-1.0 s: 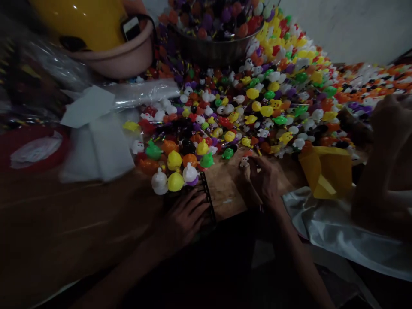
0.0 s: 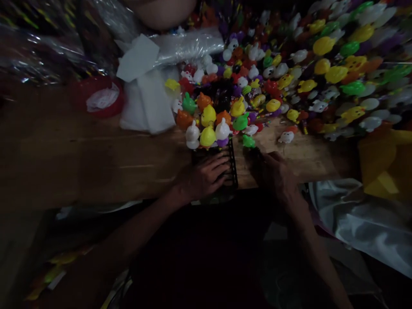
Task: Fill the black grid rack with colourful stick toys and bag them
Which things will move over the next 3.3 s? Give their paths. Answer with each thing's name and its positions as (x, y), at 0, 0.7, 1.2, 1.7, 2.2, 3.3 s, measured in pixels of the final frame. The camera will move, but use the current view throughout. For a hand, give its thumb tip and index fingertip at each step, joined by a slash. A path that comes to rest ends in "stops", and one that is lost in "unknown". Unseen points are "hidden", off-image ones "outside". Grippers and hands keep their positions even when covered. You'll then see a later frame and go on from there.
green animal stick toy: (248, 142) (262, 153) (232, 147) (242, 130) (241, 127) hidden
yellow stick toy with red ball: (273, 106) (273, 106) (273, 106) (273, 106) (273, 106) (263, 147)
left hand: (223, 176)/(229, 168) (222, 178)/(234, 166) (223, 182)/(234, 178) (225, 125)/(235, 120) (235, 129)/(239, 125) (230, 130)/(232, 126)
right hand: (255, 162)/(254, 162) (251, 160)/(251, 160) (248, 151)/(244, 154) (235, 145)/(230, 141) (240, 150)/(228, 142) (261, 146)/(261, 150)

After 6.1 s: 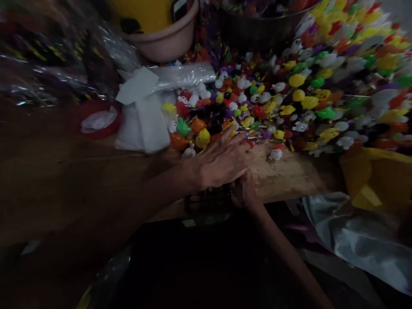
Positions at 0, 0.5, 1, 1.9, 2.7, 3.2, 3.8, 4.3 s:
red animal stick toy: (259, 112) (259, 112) (259, 112) (274, 116) (226, 174) (203, 176) (197, 171) (198, 173)
left hand: (244, 166)/(246, 160) (238, 155)/(237, 155) (227, 184)/(243, 188) (219, 195)/(220, 180) (194, 184)/(197, 175) (196, 181)/(196, 175) (192, 182)/(195, 181) (195, 179)/(196, 185)

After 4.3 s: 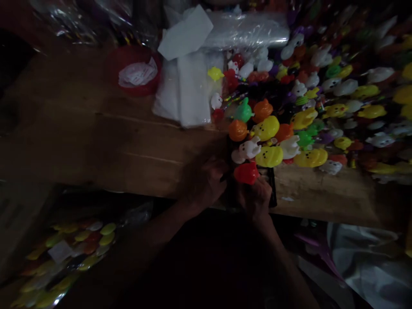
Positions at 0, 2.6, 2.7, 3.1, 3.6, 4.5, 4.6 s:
left hand: (228, 171)/(228, 179) (261, 130)/(266, 128) (258, 128)/(265, 127) (274, 136)/(261, 131) (268, 229)/(265, 231) (240, 212)/(252, 199) (242, 209)/(252, 196)
right hand: (238, 177)/(232, 180) (256, 138)/(274, 134) (255, 131)/(276, 130) (273, 130)/(278, 132) (307, 178)/(303, 172) (354, 110)/(356, 113) (366, 105)/(366, 116)

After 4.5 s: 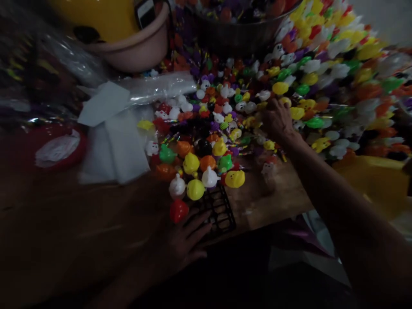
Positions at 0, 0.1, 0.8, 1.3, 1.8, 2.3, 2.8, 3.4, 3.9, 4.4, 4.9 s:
yellow stick toy with white ball: hidden (255, 101) (230, 150) (208, 196) (214, 199) (208, 197) (200, 200) (199, 196) (192, 203) stops
left hand: (205, 243)/(212, 223) (204, 240)/(211, 221) (180, 211)/(177, 200) (187, 201)/(188, 201) (185, 202)/(186, 201) (188, 201)/(187, 202) (190, 200)/(188, 201) (185, 205)/(186, 207) (183, 204)/(179, 201) unknown

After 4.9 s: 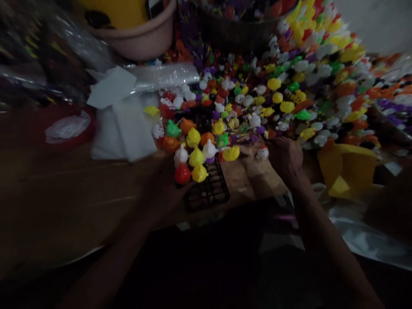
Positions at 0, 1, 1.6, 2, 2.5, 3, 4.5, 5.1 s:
white stick toy with purple ball: (256, 123) (229, 172) (230, 167) (244, 171) (244, 175) (239, 171) (180, 159) hidden
left hand: (193, 179)/(188, 167) (189, 181)/(188, 174) (190, 180)/(189, 173) (182, 185)/(181, 179) (208, 181)/(189, 151) (208, 175)/(203, 167) (206, 188)/(209, 181) (205, 187)/(209, 178)
right hand: (267, 143)/(264, 146) (215, 179)/(213, 175) (215, 177)/(214, 176) (223, 181)/(224, 182) (223, 180)/(223, 182) (218, 179)/(221, 183) (182, 155)/(205, 149) (181, 151)/(195, 153)

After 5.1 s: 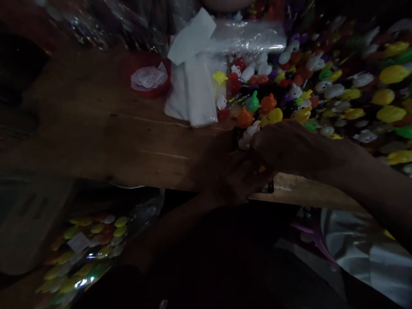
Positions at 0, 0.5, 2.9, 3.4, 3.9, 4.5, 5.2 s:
white stick toy with green ball: hidden hidden (350, 165) (321, 193) (304, 181) (285, 167) (273, 172)
purple stick toy: hidden hidden (283, 35) (222, 103) (221, 107) (220, 111) (248, 191)
left hand: (267, 178)/(276, 171) (259, 179)/(265, 173) (293, 49)/(270, 52) (239, 88)/(223, 96) (259, 96)/(243, 91) (233, 85)/(223, 80) (257, 191)/(263, 178)

